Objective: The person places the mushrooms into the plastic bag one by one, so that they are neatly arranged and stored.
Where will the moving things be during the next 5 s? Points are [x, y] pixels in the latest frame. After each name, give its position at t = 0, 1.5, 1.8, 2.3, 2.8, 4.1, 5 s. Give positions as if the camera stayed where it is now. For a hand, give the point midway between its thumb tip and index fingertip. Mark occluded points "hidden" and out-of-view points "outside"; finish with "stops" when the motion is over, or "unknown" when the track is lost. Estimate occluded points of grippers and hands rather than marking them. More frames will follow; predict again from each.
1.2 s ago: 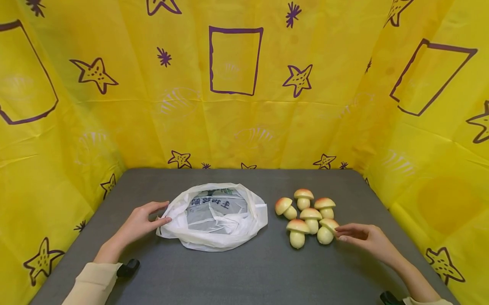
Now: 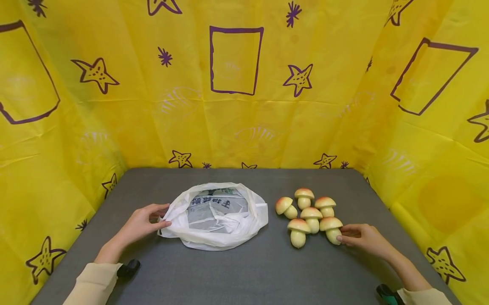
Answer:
toy mushroom with orange cap: [332, 230] [330, 229] [330, 230] [332, 231] [336, 228] [322, 215] [298, 202]
right hand: [338, 236] [333, 237] [333, 238] [337, 237] [341, 234] [327, 220] [302, 205]

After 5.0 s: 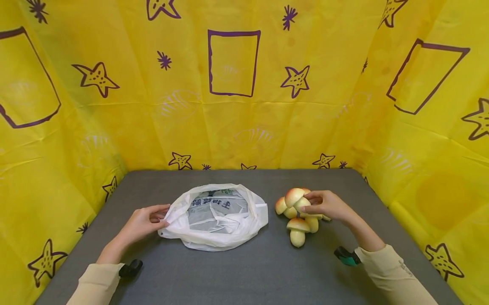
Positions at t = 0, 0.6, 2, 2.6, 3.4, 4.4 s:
toy mushroom with orange cap: [297, 201] [280, 195] [239, 195] [223, 199] [209, 198] [205, 199]
right hand: [301, 204] [283, 199] [239, 201] [224, 205] [210, 201] [205, 203]

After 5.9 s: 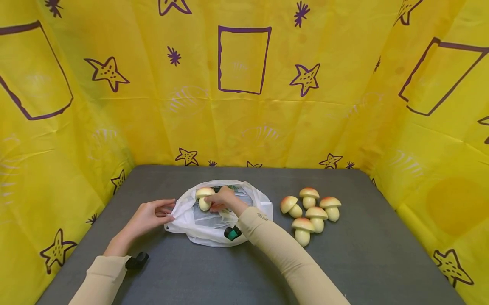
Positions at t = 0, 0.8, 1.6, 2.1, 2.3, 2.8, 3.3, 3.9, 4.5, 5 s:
right hand: [206, 201] [214, 199] [238, 192] [258, 196] [264, 200] [281, 205] [297, 213] [310, 224] [311, 236] [299, 239]

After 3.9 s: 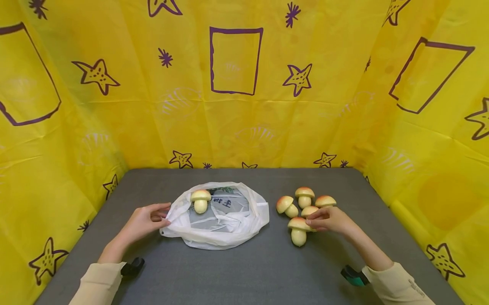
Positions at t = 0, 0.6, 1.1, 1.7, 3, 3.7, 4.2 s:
toy mushroom with orange cap: [299, 230] [298, 231] [291, 231] [284, 230] [285, 227] stops
right hand: [306, 224] [308, 235] [296, 238] [286, 239] stops

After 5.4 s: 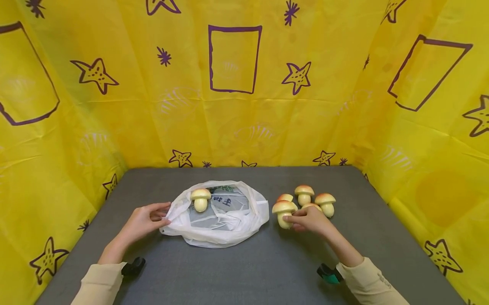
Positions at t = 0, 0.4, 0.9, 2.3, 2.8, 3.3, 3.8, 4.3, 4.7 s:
toy mushroom with orange cap: [284, 213] [279, 209] [271, 205] [248, 192] [239, 190] [233, 190] [227, 189] stops
right hand: [285, 223] [279, 217] [271, 213] [247, 199] [237, 196] [232, 196] [225, 194] stops

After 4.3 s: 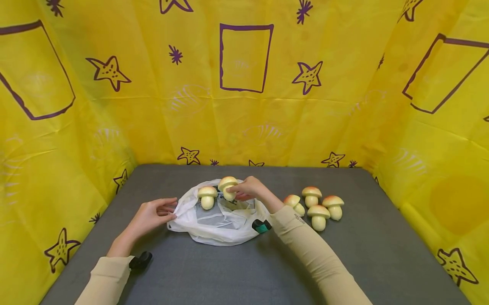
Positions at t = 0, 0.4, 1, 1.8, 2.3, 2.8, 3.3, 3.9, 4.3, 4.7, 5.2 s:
right hand: [228, 192] [230, 193] [228, 197] [227, 200] [226, 202] [228, 202] [231, 203] [245, 197] [258, 193] [269, 191] [290, 190]

